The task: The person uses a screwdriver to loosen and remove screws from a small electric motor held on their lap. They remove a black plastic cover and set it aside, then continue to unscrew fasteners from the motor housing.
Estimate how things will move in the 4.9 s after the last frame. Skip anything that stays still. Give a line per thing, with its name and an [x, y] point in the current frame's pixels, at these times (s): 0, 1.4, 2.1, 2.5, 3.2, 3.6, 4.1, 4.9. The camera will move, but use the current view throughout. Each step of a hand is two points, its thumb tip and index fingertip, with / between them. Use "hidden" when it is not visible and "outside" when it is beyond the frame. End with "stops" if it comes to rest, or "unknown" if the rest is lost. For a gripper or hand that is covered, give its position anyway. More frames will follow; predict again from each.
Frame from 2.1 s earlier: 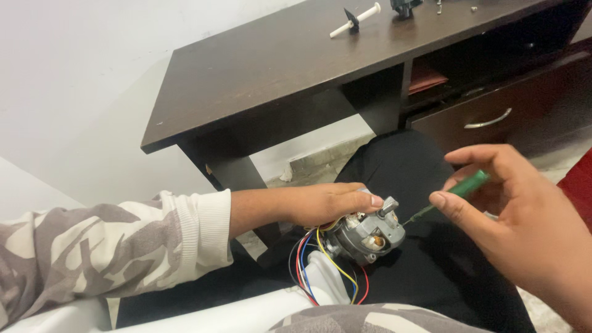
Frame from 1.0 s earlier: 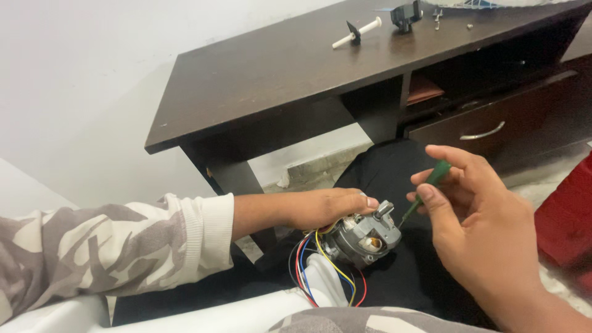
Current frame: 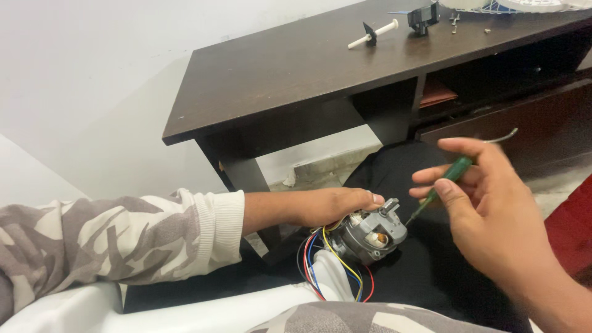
grey electric fan motor with wires on white stand: [370, 234] [361, 238] [365, 242] [365, 242] [356, 236] [370, 244] [378, 253] [378, 249]
green-handled screwdriver: [443, 185] [426, 226] [432, 230] [427, 232] [439, 177] [444, 191] [461, 215] [462, 218]
left hand: [378, 198]/[379, 220] [370, 208]/[371, 216] [373, 210]/[375, 220] [372, 209]/[374, 220] [362, 201]/[366, 219] [371, 212]/[376, 220] [384, 218]/[387, 230] [383, 212]/[387, 230]
right hand: [439, 181]/[442, 144] [399, 237]/[403, 229] [412, 250]/[415, 241] [409, 242]/[405, 230] [442, 179]/[433, 201] [460, 186]/[456, 181] [478, 202]/[469, 180] [477, 208]/[472, 186]

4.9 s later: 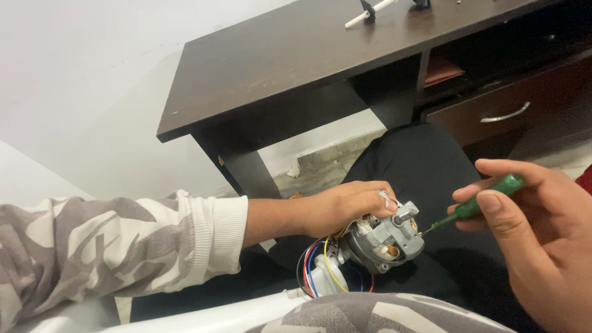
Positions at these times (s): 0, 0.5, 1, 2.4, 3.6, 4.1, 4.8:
green-handled screwdriver: [474, 204] [465, 200] [473, 203] [459, 194] [460, 199] [466, 196] [468, 198]
right hand: [490, 194]/[484, 171] [471, 199]/[475, 163] [472, 203]/[480, 161] [465, 195]/[463, 163] [466, 211]/[459, 156] [466, 195]/[468, 145] [462, 202]/[466, 165]

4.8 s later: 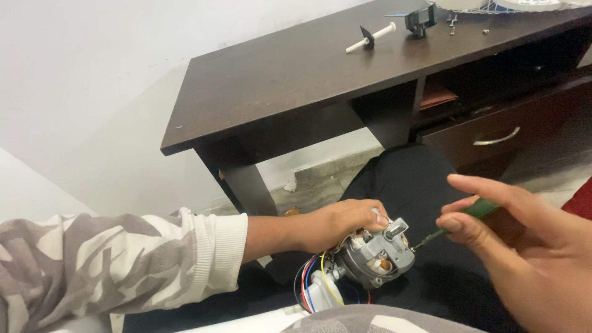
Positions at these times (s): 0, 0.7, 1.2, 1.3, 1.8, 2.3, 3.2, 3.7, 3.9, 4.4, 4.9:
green-handled screwdriver: [460, 218] [457, 218] [452, 209] [452, 212] [458, 243] [448, 244] [443, 246] [449, 241] [440, 241] [435, 243] [452, 245]
right hand: [454, 222]/[458, 187] [461, 217]/[455, 184] [454, 212]/[454, 173] [448, 223]/[453, 180] [425, 256]/[433, 255] [416, 259]/[424, 255] [410, 252]/[423, 248] [421, 250]/[430, 260] [415, 248]/[425, 260] [414, 257]/[418, 240] [415, 254]/[426, 250]

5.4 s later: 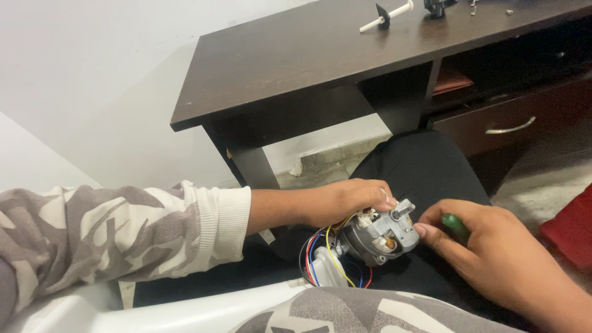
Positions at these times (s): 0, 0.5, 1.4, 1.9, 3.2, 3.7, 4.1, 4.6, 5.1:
grey electric fan motor with wires on white stand: [379, 235] [382, 235] [380, 237] [377, 237] [354, 219] [354, 223] [355, 184] [337, 187] [329, 196]
green-handled screwdriver: [456, 228] [455, 235] [455, 234] [444, 238] [411, 201] [410, 207] [410, 173] [379, 172] [380, 175]
left hand: [388, 200]/[392, 213] [388, 201]/[392, 214] [386, 199]/[393, 216] [383, 199]/[389, 217] [350, 182]/[363, 201] [351, 182]/[364, 211] [363, 156]/[358, 166] [343, 155]/[354, 174] [323, 162]/[342, 185]
right hand: [421, 232]/[429, 232] [421, 240]/[431, 233] [423, 245]/[431, 238] [419, 244]/[423, 231] [386, 209]/[389, 199] [386, 214]/[393, 206] [394, 179]/[398, 170] [370, 183]/[366, 163] [357, 184]/[363, 182]

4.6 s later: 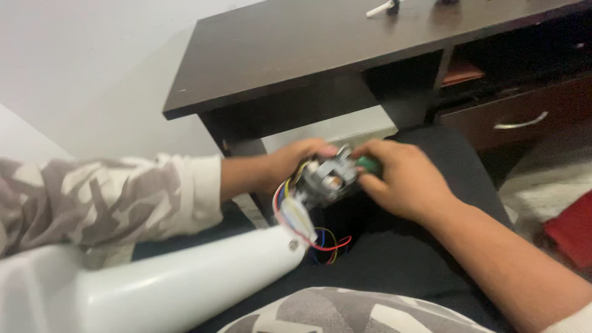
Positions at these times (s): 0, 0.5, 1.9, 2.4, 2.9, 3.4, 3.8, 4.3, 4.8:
grey electric fan motor with wires on white stand: [327, 179] [320, 189] [330, 203] [329, 196] [345, 192] [347, 200] stops
green-handled screwdriver: [369, 166] [370, 168] [378, 194] [380, 183] [405, 176] [401, 182] stops
left hand: [334, 147]/[345, 167] [315, 155]/[334, 179] [311, 182]/[335, 187] [310, 197]/[340, 178] [334, 166]/[365, 179] [340, 170]/[370, 191] [336, 171]/[368, 192] [338, 173]/[366, 198] [335, 173]/[366, 199]
right hand: [360, 175]/[357, 156] [347, 176]/[354, 175] [367, 206]/[372, 186] [367, 192]/[372, 182] [385, 181]/[387, 177] [380, 191]/[389, 187] [375, 189]/[382, 191] [374, 190]/[385, 195] [375, 191]/[385, 190]

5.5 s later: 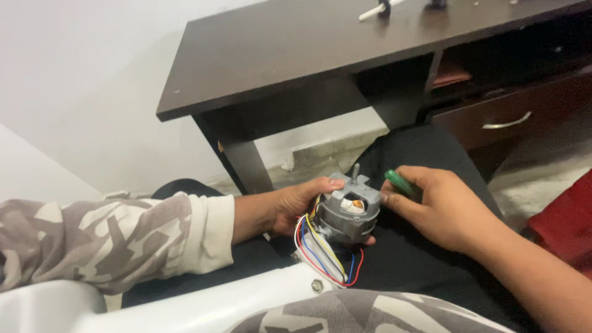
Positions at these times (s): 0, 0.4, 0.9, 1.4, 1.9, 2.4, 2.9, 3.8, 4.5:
green-handled screwdriver: [403, 185] [403, 183] [407, 181] [404, 185] [401, 186] [399, 187] [405, 173] hidden hidden
left hand: [342, 178]/[373, 204] [339, 181]/[371, 202] [339, 180]/[372, 203] [337, 184]/[368, 201] [339, 181]/[370, 206] [339, 180]/[368, 208] [339, 184]/[367, 210] [337, 194]/[362, 223] [340, 197]/[362, 224]
right hand: [381, 198]/[391, 196] [379, 199]/[387, 199] [387, 195]/[377, 178] [382, 200]/[394, 202] [380, 200]/[388, 200] [377, 194]/[381, 194] [382, 173]/[381, 178] [427, 64]/[432, 73] [431, 73]/[439, 80]

